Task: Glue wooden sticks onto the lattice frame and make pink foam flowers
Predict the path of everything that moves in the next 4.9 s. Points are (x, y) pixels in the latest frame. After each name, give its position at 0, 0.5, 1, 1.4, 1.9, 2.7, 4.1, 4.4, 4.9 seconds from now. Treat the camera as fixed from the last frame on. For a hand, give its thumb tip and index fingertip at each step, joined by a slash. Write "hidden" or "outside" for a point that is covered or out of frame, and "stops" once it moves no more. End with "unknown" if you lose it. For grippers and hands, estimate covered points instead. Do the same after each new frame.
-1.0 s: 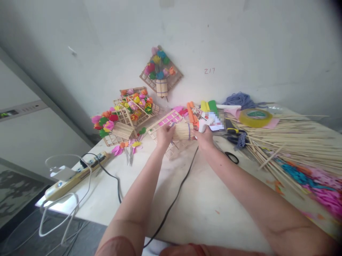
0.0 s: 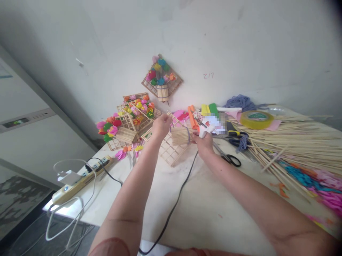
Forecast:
wooden lattice frame with curved stick basket: (174, 139) (176, 146) (175, 152) (174, 154) (174, 133) (178, 133) stops
white hot glue gun: (204, 128) (201, 130) (200, 134) (198, 134) (205, 130) (202, 123) stops
left hand: (171, 118)/(171, 122) (176, 126)/(175, 131) (177, 139)/(176, 143) (177, 145)/(176, 149) (172, 136)/(171, 140) (173, 139)/(172, 143) (179, 141)/(179, 146) stops
right hand: (192, 134)/(196, 132) (190, 138)/(194, 137) (189, 141)/(193, 140) (189, 142)/(192, 141) (195, 135)/(199, 135) (190, 130)/(194, 128) (191, 131)/(195, 130) stops

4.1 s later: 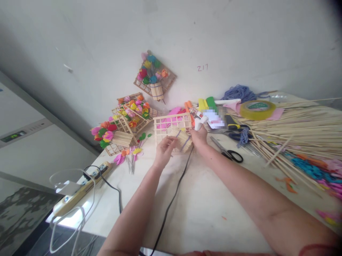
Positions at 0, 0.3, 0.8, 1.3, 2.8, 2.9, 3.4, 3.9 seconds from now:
wooden lattice frame with curved stick basket: (174, 134) (175, 133) (175, 134) (175, 134) (176, 136) (176, 136) (175, 141) (176, 140)
right hand: (189, 128)/(192, 127) (189, 129)/(193, 127) (190, 129)/(194, 127) (190, 130)/(193, 127) (190, 130)/(193, 127) (190, 131)/(193, 127) (196, 128)/(198, 126) (185, 132)/(188, 132)

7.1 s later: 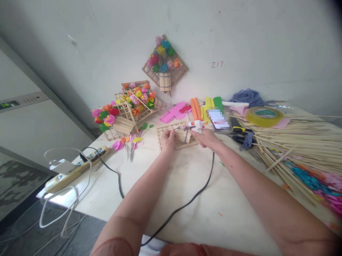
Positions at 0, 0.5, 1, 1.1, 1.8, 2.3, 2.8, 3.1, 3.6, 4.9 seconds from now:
white hot glue gun: (196, 126) (197, 126) (198, 124) (197, 125) (197, 125) (199, 126) (201, 126) (202, 126) (205, 120) (198, 136)
left hand: (173, 129)/(175, 136) (174, 131)/(174, 136) (175, 132)/(175, 137) (175, 132)/(175, 137) (175, 135)/(176, 139) stops
right hand: (190, 131)/(196, 139) (191, 130)/(197, 138) (192, 132)/(194, 133) (191, 133)/(193, 134) (191, 133)/(192, 134) (191, 133)/(192, 133) (193, 130)/(195, 134) (195, 128)/(194, 131) (200, 122)/(196, 125) (190, 136)/(188, 138)

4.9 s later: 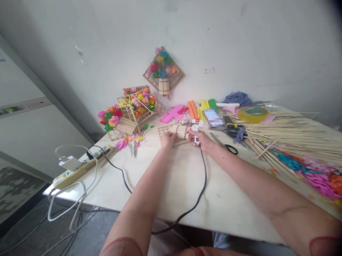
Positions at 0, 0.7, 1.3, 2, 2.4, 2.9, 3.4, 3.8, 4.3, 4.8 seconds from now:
right hand: (188, 131)/(187, 133) (189, 131)/(192, 133) (189, 133)/(194, 134) (188, 135)/(194, 137) (187, 137)/(194, 138) (186, 138)/(192, 140) (186, 139)/(190, 138) (186, 138)/(190, 138) (187, 135)/(194, 139) (189, 129)/(195, 134)

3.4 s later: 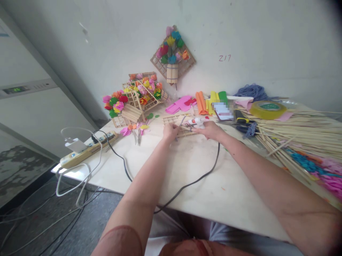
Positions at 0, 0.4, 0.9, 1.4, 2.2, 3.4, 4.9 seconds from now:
white hot glue gun: (198, 122) (198, 122) (202, 118) (206, 115) (207, 116) (204, 119) (199, 123)
right hand: (193, 130)/(196, 130) (193, 129)/(197, 130) (195, 126)/(202, 131) (197, 120)/(203, 126) (198, 120)/(203, 125) (197, 125)/(204, 133) (194, 129)/(196, 129)

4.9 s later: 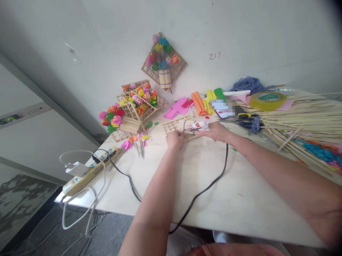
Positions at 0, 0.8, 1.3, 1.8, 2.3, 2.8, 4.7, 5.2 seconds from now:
white hot glue gun: (201, 126) (209, 118) (208, 117) (208, 117) (207, 118) (208, 120) (213, 135) (213, 135)
right hand: (198, 133)/(199, 132) (202, 122)/(208, 130) unknown

